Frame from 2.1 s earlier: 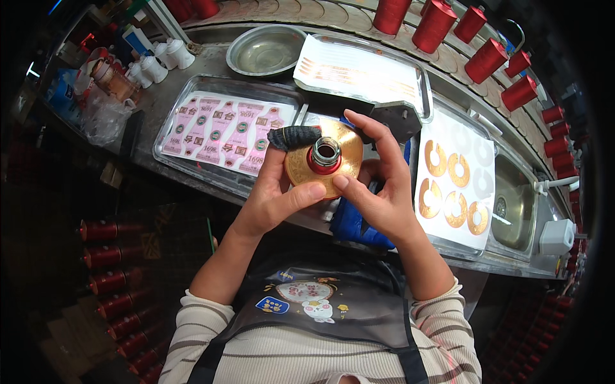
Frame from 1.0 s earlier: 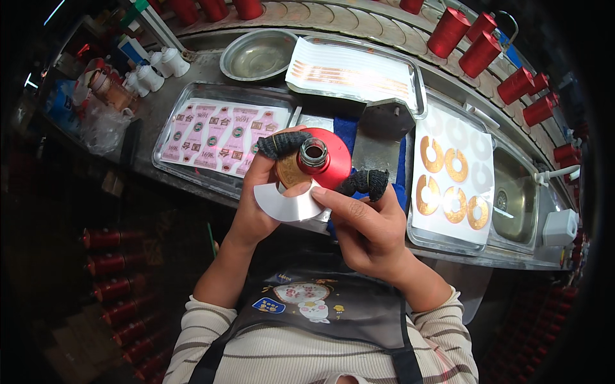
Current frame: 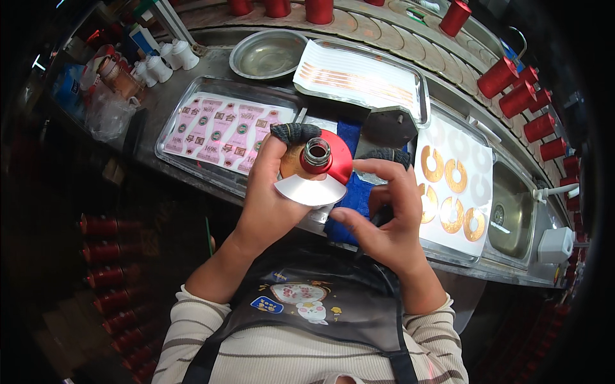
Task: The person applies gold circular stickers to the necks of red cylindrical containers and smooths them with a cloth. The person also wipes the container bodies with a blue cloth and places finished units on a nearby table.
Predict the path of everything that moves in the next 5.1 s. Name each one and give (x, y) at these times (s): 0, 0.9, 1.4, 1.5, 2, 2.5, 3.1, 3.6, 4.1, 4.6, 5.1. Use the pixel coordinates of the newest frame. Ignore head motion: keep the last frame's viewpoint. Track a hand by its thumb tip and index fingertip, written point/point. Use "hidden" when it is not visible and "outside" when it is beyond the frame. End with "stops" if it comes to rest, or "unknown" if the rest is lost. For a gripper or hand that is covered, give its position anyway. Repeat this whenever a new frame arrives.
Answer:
gold ring sticker: (307, 184) (317, 180) (313, 185) (312, 185) (316, 184) (317, 179) (316, 180) (315, 180) (316, 179) (319, 174) (325, 179)
left hand: (332, 181)/(313, 140) (325, 182)/(311, 135) (301, 204)/(321, 126) (304, 197)/(314, 128) (315, 185)/(318, 127) (312, 181)/(322, 130) (309, 183)/(321, 134) (309, 182)/(318, 132) (315, 187)/(319, 131) (318, 186)/(322, 129) (311, 180)/(326, 134)
right hand: (345, 200)/(355, 176) (340, 166)/(346, 142) (346, 162)/(349, 148) (342, 168)/(348, 151) (335, 175)/(350, 146) (338, 167)/(350, 141) (337, 164)/(345, 143) (335, 166)/(343, 143) (330, 181)/(341, 144) (371, 146)/(361, 143) (364, 177)/(377, 158)

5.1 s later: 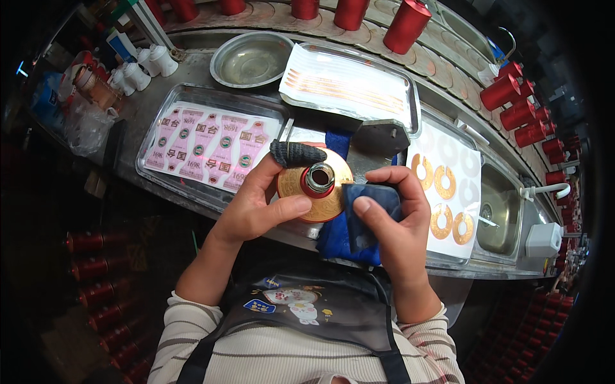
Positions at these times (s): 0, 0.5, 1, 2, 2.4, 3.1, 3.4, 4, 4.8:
red cylindrical bottle: (316, 184) (313, 184) (313, 182) (315, 182) (317, 184) (334, 175) (337, 170) (336, 176) (334, 176)
gold ring sticker: (318, 203) (316, 203) (314, 201) (316, 199) (317, 200) (336, 187) (340, 182) (336, 184) (331, 185)
dark blue scraper card: (368, 213) (353, 225) (364, 218) (383, 189) (350, 214) (323, 222) (329, 212) (358, 208) (358, 209)
left hand: (304, 206)/(317, 153) (305, 202)/(315, 150) (306, 205)/(314, 146) (309, 205)/(315, 145) (323, 223)/(317, 157) (352, 203)/(317, 156) (358, 202)/(317, 153) (354, 217)/(315, 149) (352, 219)/(323, 137)
right hand: (360, 200)/(372, 178) (339, 181)/(349, 189) (366, 195)/(372, 185) (374, 170)/(385, 155) (358, 231)/(340, 214) (339, 230)/(319, 228) (341, 220)/(328, 214) (345, 211)/(346, 202) (342, 210)/(345, 201)

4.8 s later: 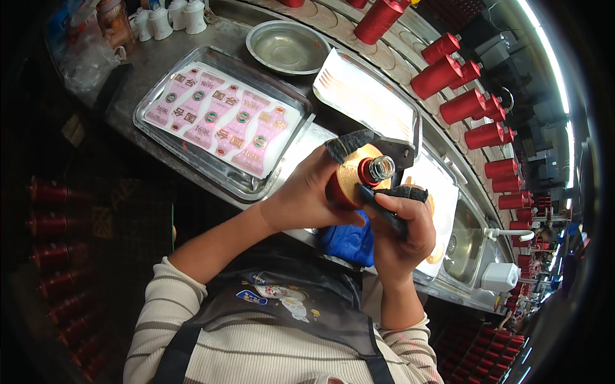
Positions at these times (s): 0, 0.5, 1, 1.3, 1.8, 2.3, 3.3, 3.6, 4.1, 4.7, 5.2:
red cylindrical bottle: (357, 178) (344, 177) (353, 177) (341, 171) (346, 186) (350, 176) (342, 173) (340, 170) (321, 164) (373, 218) (372, 210)
gold ring sticker: (352, 184) (350, 183) (352, 189) (333, 186) (339, 204) (346, 194) (339, 187) (339, 178) (318, 172) (394, 174) (391, 165)
dark blue scraper card: (383, 208) (384, 208) (344, 224) (366, 207) (391, 157) (400, 177) (392, 183) (354, 206) (387, 208) (388, 242) hidden
left hand: (363, 219)/(355, 140) (349, 223)/(348, 136) (362, 209)/(337, 152) (354, 206)/(329, 151) (339, 224)/(345, 159) (350, 223)/(345, 154) (348, 208)/(340, 148) (352, 202)/(335, 146) (329, 199)/(319, 151) (397, 215)/(371, 168) (396, 213)/(368, 162)
right hand: (364, 208)/(377, 199) (367, 207)/(380, 198) (341, 231)/(337, 216) (362, 227)/(369, 212) (385, 151)/(392, 143) (391, 167)/(397, 160) (380, 188)/(386, 177) (356, 227)/(356, 216) (373, 214)/(388, 198) (366, 259)/(395, 217) (373, 244)/(390, 210)

